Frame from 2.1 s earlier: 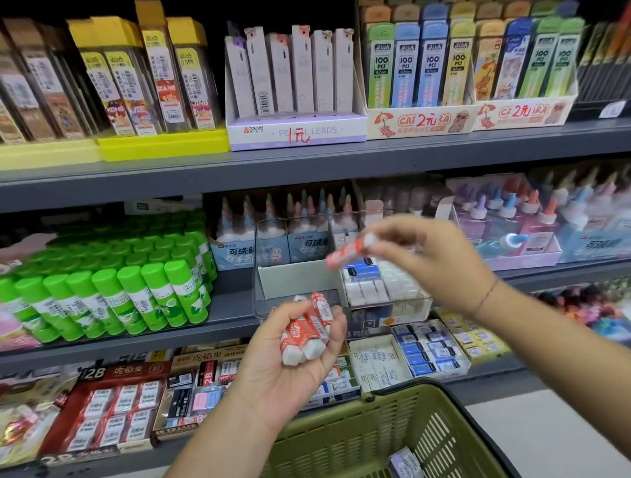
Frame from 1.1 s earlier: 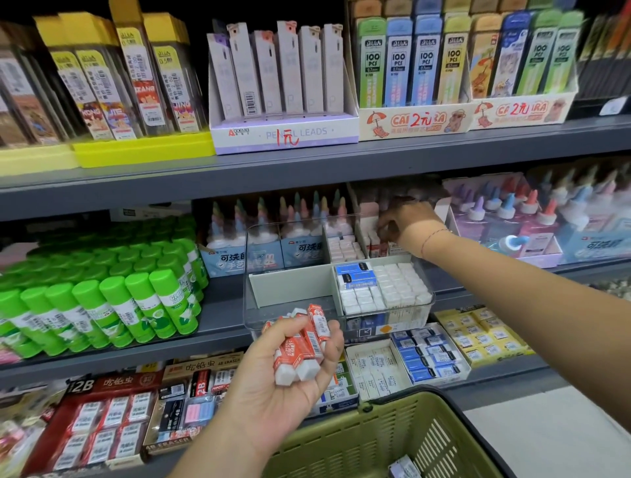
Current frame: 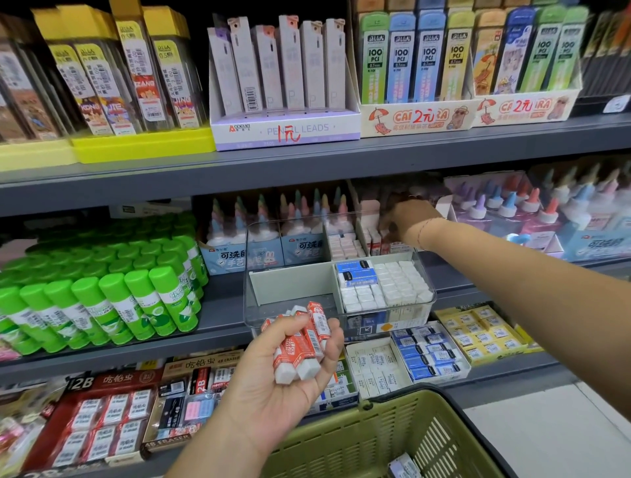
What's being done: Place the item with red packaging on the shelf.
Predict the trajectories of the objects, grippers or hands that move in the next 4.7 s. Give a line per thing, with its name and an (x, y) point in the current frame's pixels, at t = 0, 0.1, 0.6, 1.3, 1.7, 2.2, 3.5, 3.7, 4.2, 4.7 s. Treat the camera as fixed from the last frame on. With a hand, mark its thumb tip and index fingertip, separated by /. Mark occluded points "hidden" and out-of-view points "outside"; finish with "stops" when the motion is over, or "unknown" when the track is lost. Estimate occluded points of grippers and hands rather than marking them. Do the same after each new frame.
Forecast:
red-and-white eraser: (318, 320) (320, 320) (321, 321) (320, 320) (323, 320) (332, 325) hidden hidden hidden hidden
right hand: (388, 232)/(378, 227) (387, 231)/(379, 227) (379, 236)/(380, 223) (384, 229)/(381, 226) (382, 229)/(383, 225) (333, 327)/(318, 291) (402, 216)/(403, 219) (405, 223)/(400, 222) (394, 224)/(381, 222) (400, 217)/(388, 206)

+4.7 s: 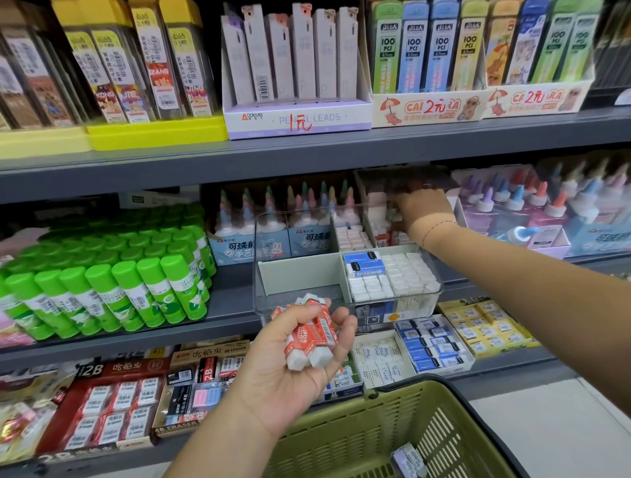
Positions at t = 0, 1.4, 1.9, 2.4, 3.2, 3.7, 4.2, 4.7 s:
bunch of red-and-white erasers: (309, 335) (321, 344) (307, 339) (314, 337) (313, 343) (313, 343) (312, 343) (315, 349)
red-and-white eraser: hidden (349, 320) (401, 225) hidden hidden hidden hidden hidden
red-and-white eraser: hidden hidden (322, 320) (331, 317) (330, 313) (330, 312) (330, 311) (342, 323)
left hand: (332, 317)/(345, 302) (352, 328)/(362, 313) (333, 320)/(346, 309) (340, 320)/(355, 309) (337, 313)/(353, 315) (335, 313)/(352, 313) (336, 314)/(351, 312) (353, 330)/(359, 323)
right hand: (406, 210)/(395, 199) (344, 315)/(340, 309) (405, 219)/(404, 208) (396, 223)/(391, 216) (404, 228)/(392, 229) (404, 223)/(395, 212) (395, 219)/(392, 208) (344, 301)/(336, 302)

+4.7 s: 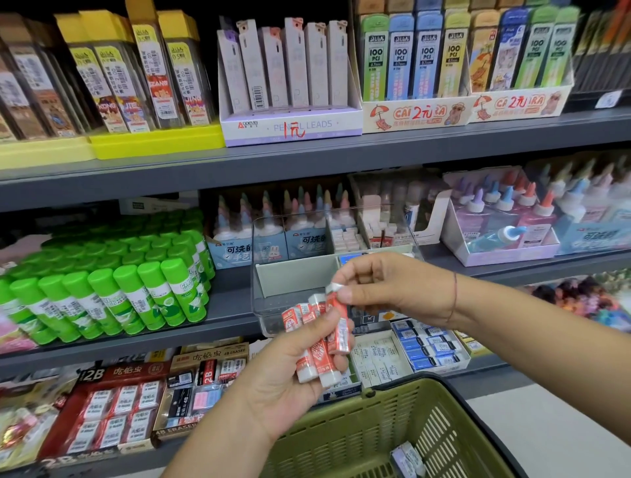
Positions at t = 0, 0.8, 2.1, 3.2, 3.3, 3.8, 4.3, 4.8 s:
bunch of red-and-white erasers: (311, 345) (310, 339) (294, 333) (297, 336) (297, 338) (304, 344) (304, 340) (302, 338)
red-and-white eraser: (337, 320) (398, 230) hidden hidden hidden hidden hidden hidden
red-and-white eraser: hidden (325, 337) (345, 269) hidden hidden hidden hidden hidden
red-and-white eraser: hidden hidden hidden (314, 312) (316, 310) (330, 314) (385, 236) hidden
left hand: (347, 326)/(353, 320) (325, 304)/(353, 320) (309, 304)/(316, 309) (326, 311)/(337, 312) (328, 311)/(338, 310) (339, 314)/(349, 317) (309, 295)/(328, 318) (287, 296)/(320, 320)
right hand: (338, 299)/(331, 301) (404, 219)/(396, 213) (359, 265)/(355, 263) (375, 231)/(372, 230) (377, 229)/(373, 228) (323, 292)/(325, 300) (387, 230)/(382, 222) (382, 230)/(378, 228)

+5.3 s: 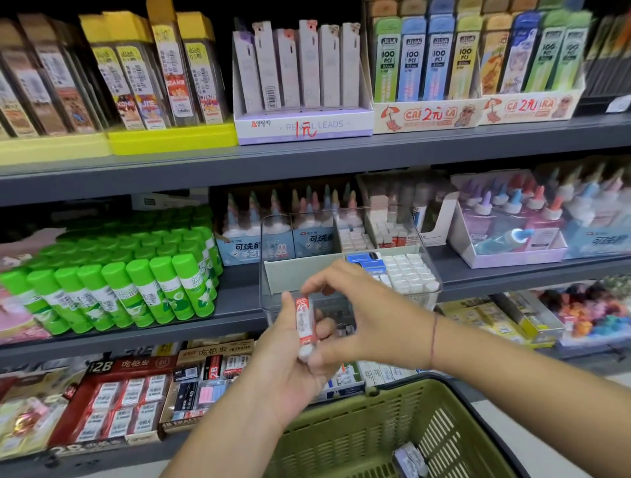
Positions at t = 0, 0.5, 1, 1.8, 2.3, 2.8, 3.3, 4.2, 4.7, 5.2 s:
bunch of red-and-white erasers: (308, 333) (323, 334) (316, 316) (332, 290) (414, 223) hidden hidden hidden hidden hidden
red-and-white eraser: (305, 327) (353, 256) (398, 233) hidden hidden hidden hidden hidden hidden hidden
bunch of red-and-white erasers: hidden hidden hidden hidden hidden hidden outside outside outside (332, 470)
left hand: (293, 287)/(323, 312) (320, 300)/(333, 311) (317, 297)/(335, 297) (325, 303)/(329, 295) (346, 332)/(327, 279) (350, 346)/(333, 290) (327, 360)/(315, 308) outside/(199, 442) outside/(193, 450) (354, 395)/(364, 396)
right hand: (307, 360)/(297, 296) (352, 252)/(352, 254) (398, 231)/(393, 223) (359, 246)/(363, 256) (419, 212)/(424, 203) (406, 225)/(396, 221) (406, 217)/(403, 212) outside outside (316, 422)/(321, 432)

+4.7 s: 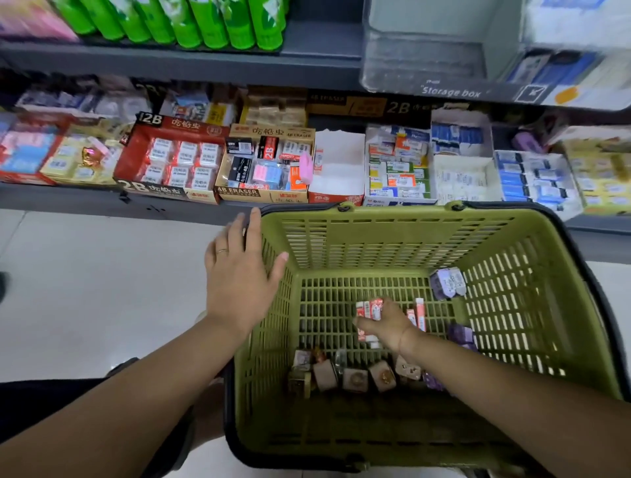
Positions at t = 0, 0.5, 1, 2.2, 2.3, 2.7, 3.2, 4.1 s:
bunch of red-and-white erasers: (370, 321) (501, 223) outside outside outside outside outside outside
red-and-white eraser: hidden hidden hidden hidden hidden hidden (520, 32) outside
left hand: (281, 249)/(251, 206) (522, 156)/(532, 165) outside/(603, 141) outside/(496, 11) outside/(497, 10) (541, 20)/(500, 47) (561, 13)/(549, 32) outside/(501, 21)
right hand: (351, 317)/(376, 299) (431, 187)/(447, 194) (555, 171)/(549, 96) outside outside outside outside outside

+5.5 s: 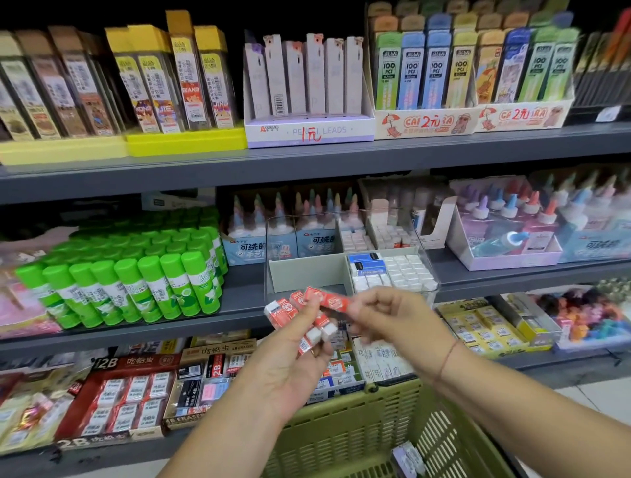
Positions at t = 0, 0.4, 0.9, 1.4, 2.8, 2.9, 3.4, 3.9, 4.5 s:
bunch of red-and-white erasers: (299, 322) (305, 322) (305, 321) (306, 318) (310, 333) (309, 332) (308, 332) stops
red-and-white eraser: (330, 301) (411, 233) hidden hidden hidden hidden hidden hidden hidden
red-and-white eraser: hidden hidden hidden (320, 309) (409, 230) (406, 230) (412, 226) (404, 232) hidden
left hand: (324, 300)/(332, 301) (331, 310)/(338, 312) (328, 310)/(332, 312) (325, 303)/(341, 309) (336, 315)/(341, 324) (334, 314)/(340, 322) (335, 313)/(339, 320) (333, 315)/(337, 322) (328, 308)/(341, 319)
right hand: (346, 315)/(344, 314) (416, 219)/(421, 211) (394, 237)/(392, 230) (389, 227)/(387, 228) (406, 212)/(396, 212) (407, 210)/(397, 208) (412, 209)/(399, 209) (404, 221)/(397, 226) (404, 236)/(399, 235)

